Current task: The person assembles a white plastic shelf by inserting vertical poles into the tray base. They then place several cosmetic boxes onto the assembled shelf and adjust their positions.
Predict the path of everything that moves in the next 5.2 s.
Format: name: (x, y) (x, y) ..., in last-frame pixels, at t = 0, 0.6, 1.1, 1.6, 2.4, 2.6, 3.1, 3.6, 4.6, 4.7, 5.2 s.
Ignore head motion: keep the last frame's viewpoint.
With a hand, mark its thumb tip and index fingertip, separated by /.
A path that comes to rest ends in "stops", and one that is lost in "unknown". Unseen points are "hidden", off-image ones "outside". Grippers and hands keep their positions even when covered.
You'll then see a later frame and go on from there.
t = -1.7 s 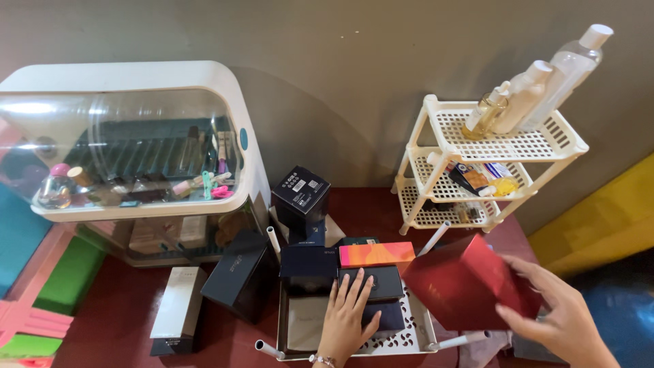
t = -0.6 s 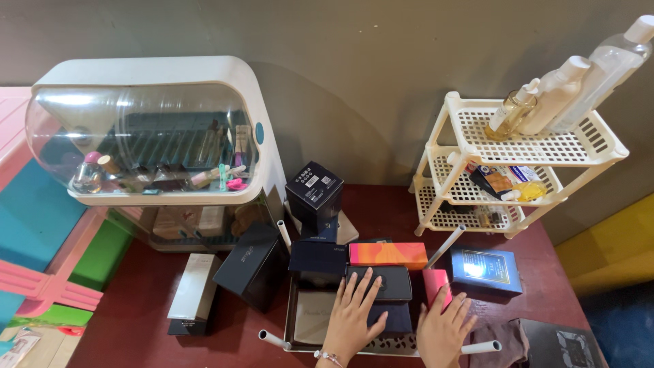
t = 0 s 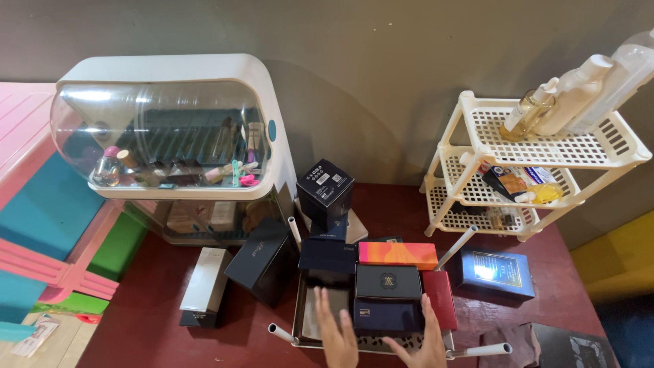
tall white box: (205, 280) (205, 280) (205, 280) (205, 280) (205, 280) (205, 280) (205, 280) (220, 269) (435, 344) (455, 351) (446, 355)
navy box with a small gold label: (387, 315) (387, 315) (383, 318) (380, 316) (379, 315) (380, 313) (373, 316) stops
left hand: (345, 311)/(324, 291) (346, 327)/(323, 302) (341, 324)/(319, 300) (370, 331)/(337, 303) (373, 331)/(340, 304) (375, 331)/(340, 298) (277, 309)/(278, 286) (232, 289)/(208, 269) (391, 334)/(396, 313) (416, 358)/(415, 324) (433, 365)/(422, 328)
right hand: (387, 337)/(431, 297) (379, 347)/(427, 307) (377, 336)/(394, 310) (378, 344)/(398, 303) (386, 342)/(394, 307) (378, 344)/(413, 293) (416, 298)/(441, 267) (373, 296)/(394, 269) (445, 351)/(449, 304) (449, 361)/(453, 316) outside/(448, 329)

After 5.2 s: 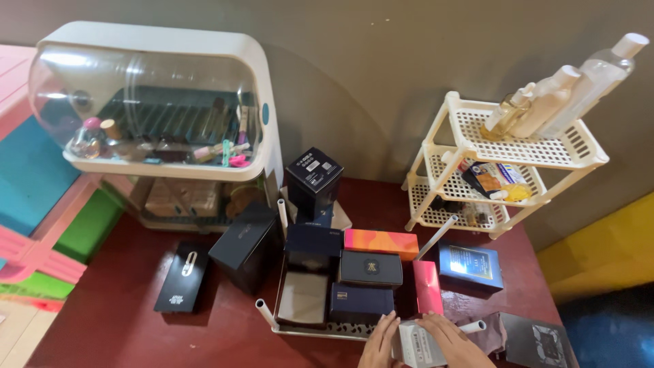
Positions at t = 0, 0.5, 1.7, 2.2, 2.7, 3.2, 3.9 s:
red box: (426, 287) (426, 287) (447, 278) (472, 274) (467, 296) (463, 290) (469, 279)
tall white box: (419, 344) (407, 346) (403, 334) (426, 318) (414, 310) (400, 298) (392, 283)
left hand: (406, 354)/(397, 318) (395, 345)/(389, 319) (392, 337)/(392, 314) (419, 344)/(418, 300) (417, 330)/(372, 295) (392, 313)/(350, 291) (383, 300)/(352, 289)
right hand: (427, 359)/(422, 319) (417, 354)/(416, 322) (466, 284)/(476, 270) (492, 298)/(503, 265) (470, 316)/(486, 297) (464, 308)/(480, 282) (488, 280)/(504, 253)

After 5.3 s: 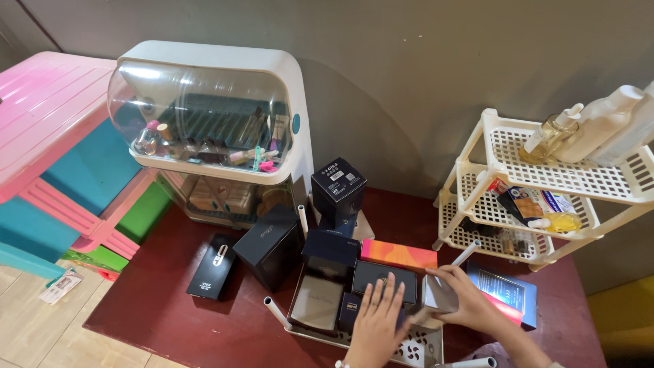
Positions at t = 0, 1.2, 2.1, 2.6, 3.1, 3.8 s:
black box with a metallic 9: (214, 267) (214, 267) (234, 262) (209, 236) (364, 240) (473, 268)
navy box with a small gold label: (354, 312) (368, 318) (374, 317) stops
left hand: (408, 317)/(398, 284) (366, 333)/(368, 316) (247, 285)/(207, 261) (228, 263)/(171, 237) (357, 283)/(321, 219) (448, 316)/(408, 248)
right hand: (432, 316)/(426, 268) (423, 329)/(433, 277) (474, 281)/(501, 241) (461, 286)/(480, 255) (438, 292)/(451, 253) (518, 290)/(533, 258)

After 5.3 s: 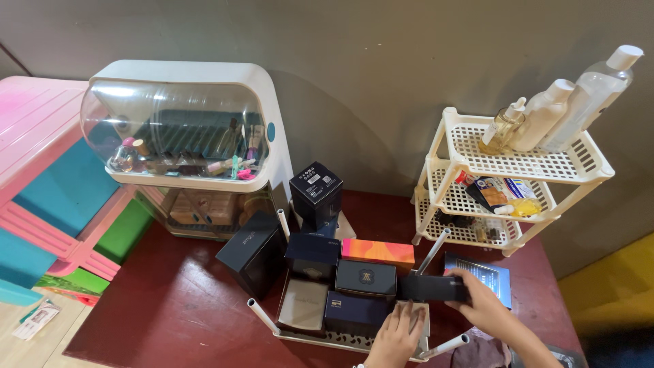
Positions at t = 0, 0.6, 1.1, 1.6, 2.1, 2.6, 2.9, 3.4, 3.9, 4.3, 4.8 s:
tall white box: (415, 319) (418, 319) (417, 338) (416, 344) (378, 351) (345, 329) (348, 323) (392, 300) (424, 291) (416, 290) (415, 291)
black box with a metallic 9: (433, 289) (429, 279) (424, 289) (423, 304) (418, 324) (415, 322) (411, 322) (415, 321) stops
left hand: (415, 328)/(419, 310) (414, 326)/(419, 310) (413, 353)/(417, 333) (415, 348)/(419, 338) (368, 355)/(371, 345) (344, 350)/(341, 319) (355, 353)/(342, 314) (394, 339)/(398, 299) (422, 318)/(440, 282) (415, 312)/(419, 284) (415, 303)/(409, 287)
right hand: (449, 303)/(450, 273) (440, 293)/(440, 267) (439, 307)/(435, 276) (437, 323)/(434, 294) (437, 342)/(427, 313) (432, 340)/(427, 313) (423, 342)/(420, 313) (446, 349)/(432, 293) (437, 323)/(436, 275) (422, 305)/(423, 282) (423, 299)/(422, 290)

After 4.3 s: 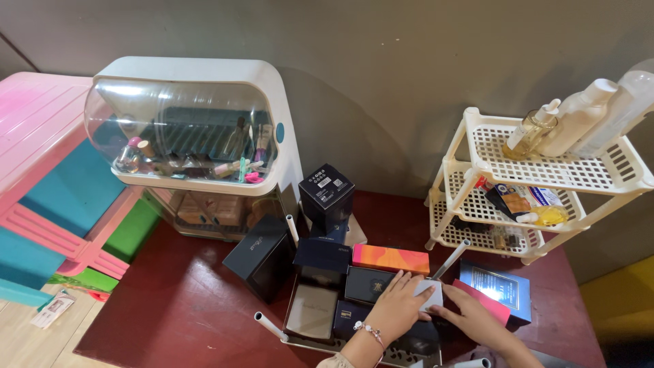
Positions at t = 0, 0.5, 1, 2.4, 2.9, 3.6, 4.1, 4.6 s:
black cube box with white labels: (326, 193) (326, 193) (326, 193) (330, 187) (393, 186) (401, 209) (415, 224) (408, 219)
blue patterned Khadlaj box: (333, 230) (333, 230) (333, 230) (333, 230) (333, 230) (342, 212) (383, 195) (390, 257)
left hand: (428, 318)/(432, 289) (428, 309)/(422, 292) (423, 305)/(421, 289) (345, 213)/(306, 173) (389, 221)/(378, 159) (358, 240)/(321, 206) (361, 233)/(354, 172) (362, 275)/(392, 261)
right hand: (434, 310)/(436, 286) (436, 303)/(434, 293) (434, 295)/(430, 275) (455, 281)/(451, 257) (434, 237)/(461, 195) (399, 237)/(420, 194) (408, 252)/(434, 216) (425, 264)/(414, 233)

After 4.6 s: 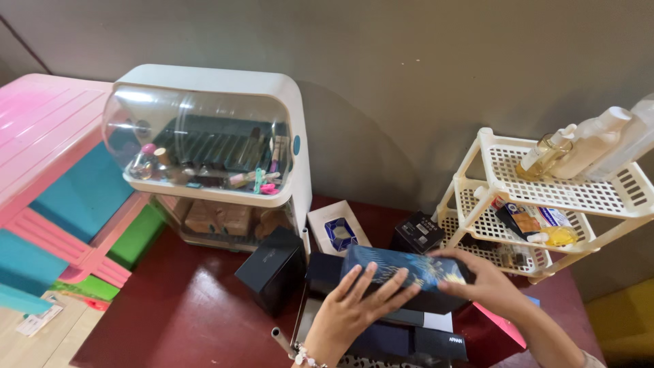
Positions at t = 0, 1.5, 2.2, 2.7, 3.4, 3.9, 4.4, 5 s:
blue patterned Khadlaj box: (405, 278) outside outside outside outside outside outside (336, 297)
left hand: (380, 297)/(415, 284) outside/(407, 359) outside/(415, 355) (364, 349)/(372, 326) (345, 348)/(328, 318) (347, 349)/(330, 320) outside/(403, 350) (326, 326)/(300, 294)
right hand: (443, 288)/(431, 255) outside outside/(467, 359) outside/(442, 367) outside/(448, 358) outside/(462, 354) outside (330, 322)/(341, 277)

